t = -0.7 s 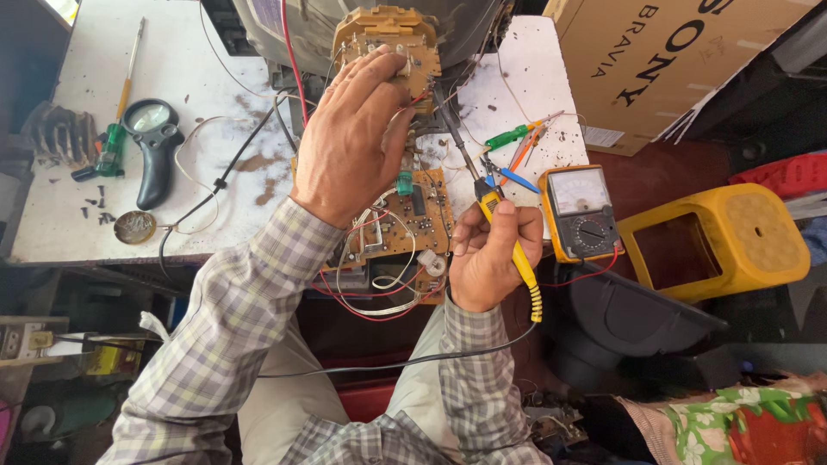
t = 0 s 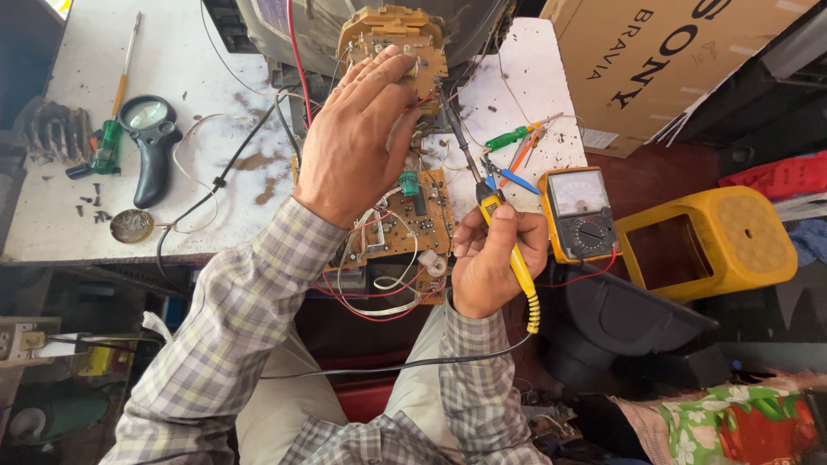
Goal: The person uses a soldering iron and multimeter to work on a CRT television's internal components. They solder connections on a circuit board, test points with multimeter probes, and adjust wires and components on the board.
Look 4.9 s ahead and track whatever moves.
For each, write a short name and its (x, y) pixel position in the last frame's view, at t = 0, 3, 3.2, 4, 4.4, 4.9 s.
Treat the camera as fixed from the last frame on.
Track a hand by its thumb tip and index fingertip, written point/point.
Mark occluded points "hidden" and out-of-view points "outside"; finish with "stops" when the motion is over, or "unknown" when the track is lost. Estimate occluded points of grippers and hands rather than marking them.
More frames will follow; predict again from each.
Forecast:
yellow soldering iron: (492, 213) (510, 203) (495, 205) (493, 207) (530, 226) (469, 235)
bundle of thin colored wires: (355, 265) hidden (348, 263) (352, 266) (346, 274) (297, 183)
right hand: (511, 210)/(504, 222) (521, 198)/(518, 214) (507, 200)/(507, 216) (505, 203)/(504, 213) (551, 230)/(541, 236) (484, 237)/(486, 236)

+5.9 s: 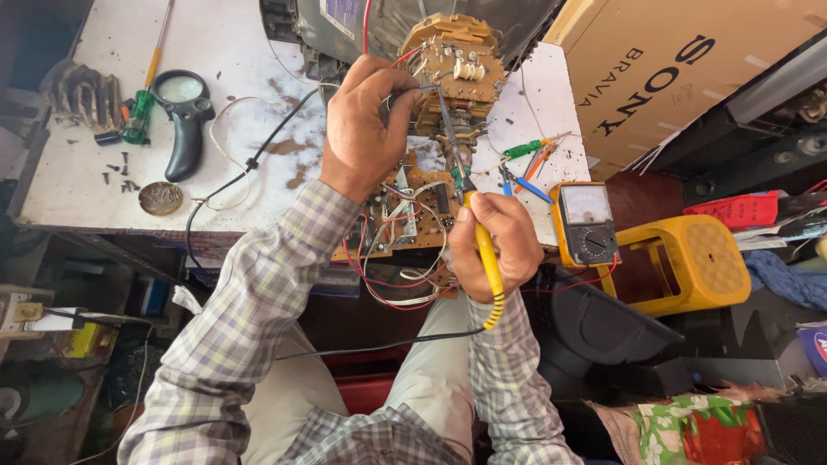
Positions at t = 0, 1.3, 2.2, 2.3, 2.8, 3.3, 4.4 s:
yellow soldering iron: (472, 204) (466, 204) (457, 208) (457, 207) (460, 206) (461, 206) (453, 205)
bundle of thin colored wires: (390, 191) (379, 212) (375, 220) (377, 219) (377, 210) (377, 218) (374, 204)
right hand: (466, 207)/(478, 197) (456, 205)/(468, 198) (446, 208)/(461, 200) (447, 209)/(462, 201) (448, 210)/(464, 202) (450, 211)/(467, 203) (444, 211)/(460, 209)

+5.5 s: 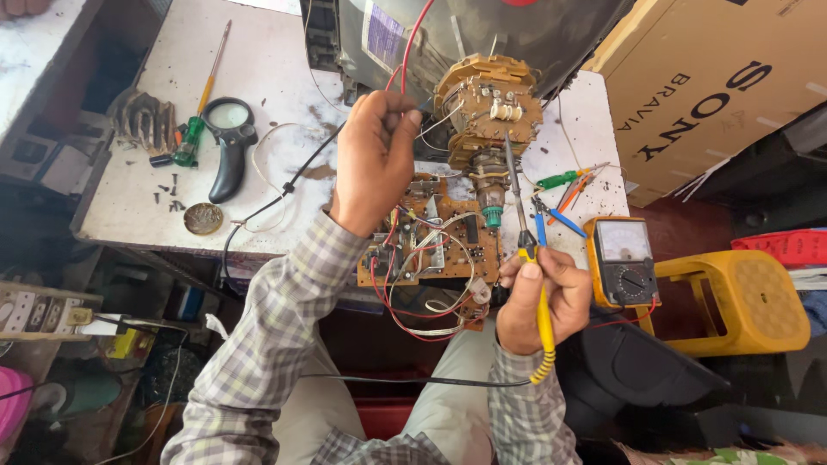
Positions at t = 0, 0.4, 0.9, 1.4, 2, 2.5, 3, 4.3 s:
yellow soldering iron: (529, 256) (541, 222) (561, 184) (566, 188) (592, 207) (587, 211) (565, 188) (569, 171)
bundle of thin colored wires: (394, 217) (395, 224) (399, 217) (396, 216) (406, 234) (403, 240) (402, 233) (402, 223)
left hand: (420, 114)/(411, 106) (443, 120)/(440, 110) (436, 124)/(432, 116) (438, 114)/(435, 117) (487, 142)/(431, 112) (482, 145)/(433, 118) (475, 139)/(430, 110) (468, 139)/(445, 90)
right hand: (531, 266)/(544, 260) (555, 220)/(554, 228) (579, 172)/(577, 201) (590, 173)/(584, 201) (616, 197)/(609, 220) (611, 204)/(604, 226) (585, 176)/(583, 205) (587, 159)/(586, 184)

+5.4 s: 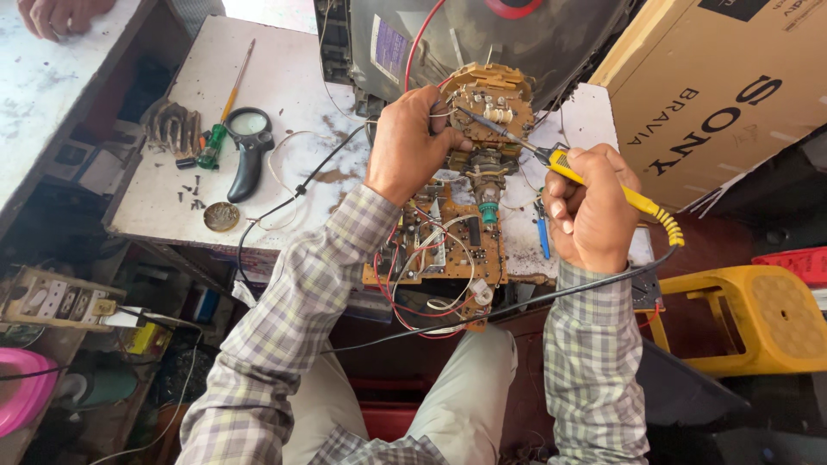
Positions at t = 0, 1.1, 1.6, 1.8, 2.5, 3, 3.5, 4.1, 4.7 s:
yellow soldering iron: (566, 164) (564, 163) (565, 163) (566, 162) (560, 167) (559, 166) (614, 186) (581, 176) (598, 185)
bundle of thin colored wires: (402, 217) (402, 215) (402, 213) (401, 210) (403, 213) (401, 210) (377, 190) (400, 199) (401, 214)
left hand: (463, 139)/(428, 127) (465, 139)/(431, 118) (462, 139)/(426, 124) (465, 141)/(426, 121) (459, 134)/(428, 127) (460, 140)/(407, 124) (314, 138)/(296, 127) (429, 105)/(423, 100) (482, 142)/(435, 106)
right hand: (582, 154)/(585, 176) (582, 154)/(584, 174) (585, 151)/(580, 170) (586, 150)/(582, 172) (578, 155)/(579, 179) (579, 155)/(579, 179) (637, 180)/(628, 194) (592, 171)/(587, 167) (612, 184)/(607, 179)

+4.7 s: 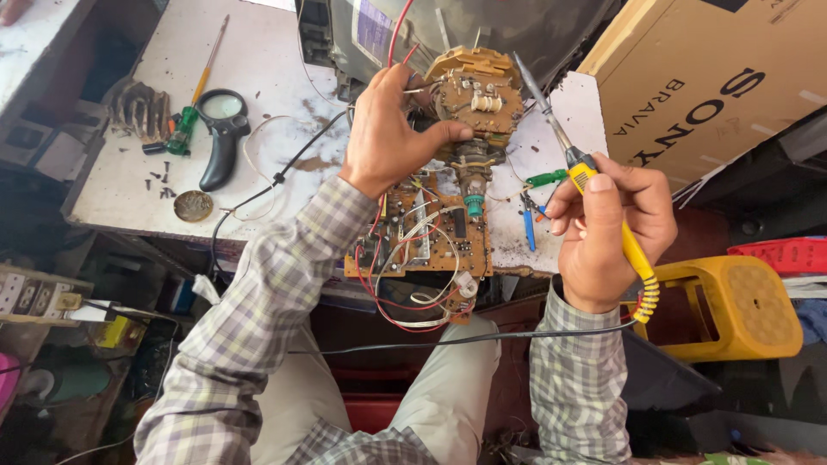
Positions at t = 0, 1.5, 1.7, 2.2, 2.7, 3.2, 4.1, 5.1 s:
yellow soldering iron: (585, 178) (452, 299) (284, 271) (233, 243) (176, 211) (113, 175) stops
bundle of thin colored wires: (382, 207) (407, 308) stops
left hand: (468, 132)/(419, 92) (189, 208)/(201, 217) (233, 318)/(246, 303) unknown
right hand: (601, 179)/(596, 174) (402, 294)/(421, 274) (227, 294)/(235, 261) (298, 300)/(299, 294) (435, 245)/(438, 233) (406, 239)/(413, 217) (417, 209)/(415, 201) (418, 156)/(420, 140)

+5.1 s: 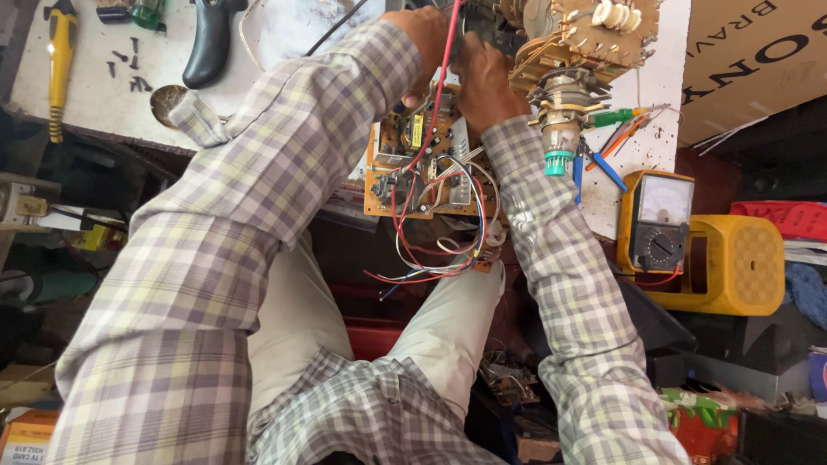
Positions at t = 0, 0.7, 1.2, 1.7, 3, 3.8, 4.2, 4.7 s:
left hand: (402, 105)/(428, 54) (408, 104)/(426, 41) (411, 103)/(429, 40) (411, 103)/(427, 38) (405, 100)/(403, 82) (405, 103)/(403, 85) (407, 105)/(401, 82) (409, 108)/(404, 89)
right hand: (460, 68)/(465, 47) (458, 67)/(453, 57) (455, 69)/(451, 63) (451, 67)/(460, 64) (438, 71)/(434, 70) (427, 80)/(427, 74) (430, 83)/(430, 74) (425, 88)/(434, 79)

